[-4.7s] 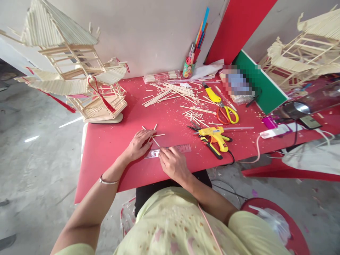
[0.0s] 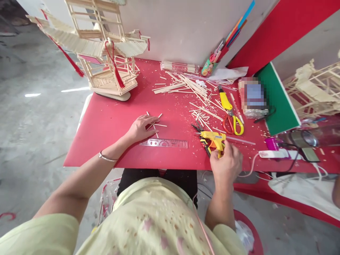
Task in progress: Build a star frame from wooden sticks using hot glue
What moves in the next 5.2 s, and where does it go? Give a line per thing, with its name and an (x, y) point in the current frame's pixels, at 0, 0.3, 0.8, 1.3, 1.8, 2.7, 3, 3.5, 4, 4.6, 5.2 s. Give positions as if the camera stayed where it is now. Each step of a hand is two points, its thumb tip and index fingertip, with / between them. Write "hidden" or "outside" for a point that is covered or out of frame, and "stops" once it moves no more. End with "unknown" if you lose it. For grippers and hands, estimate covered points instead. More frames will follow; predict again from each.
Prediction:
yellow hot glue gun: (216, 140) (217, 138) (183, 127) (173, 123) stops
right hand: (218, 150)/(225, 140) (218, 149)/(221, 142) (177, 138)/(186, 129) (172, 128)/(177, 124) (173, 128)/(177, 126) (174, 129)/(177, 125) (174, 130)/(178, 126) (173, 128)/(177, 125) (171, 129)/(176, 124) stops

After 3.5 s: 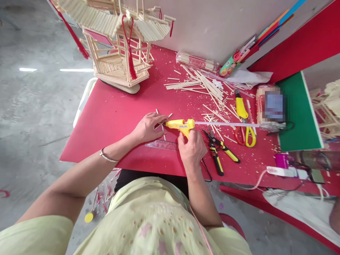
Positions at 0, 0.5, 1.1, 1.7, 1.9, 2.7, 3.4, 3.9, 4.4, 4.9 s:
yellow hot glue gun: (184, 126) (183, 126) (183, 127) (183, 127) (182, 126) (182, 127) (183, 128) (184, 128) (188, 128) (235, 153)
right hand: (184, 133)/(188, 129) (182, 133)/(187, 128) (182, 134)/(188, 130) (180, 133)/(188, 129) (180, 132)/(187, 127) (182, 134)/(187, 128) (182, 134)/(188, 131) (182, 134)/(188, 129) (183, 134)/(193, 131) (228, 158)/(238, 158)

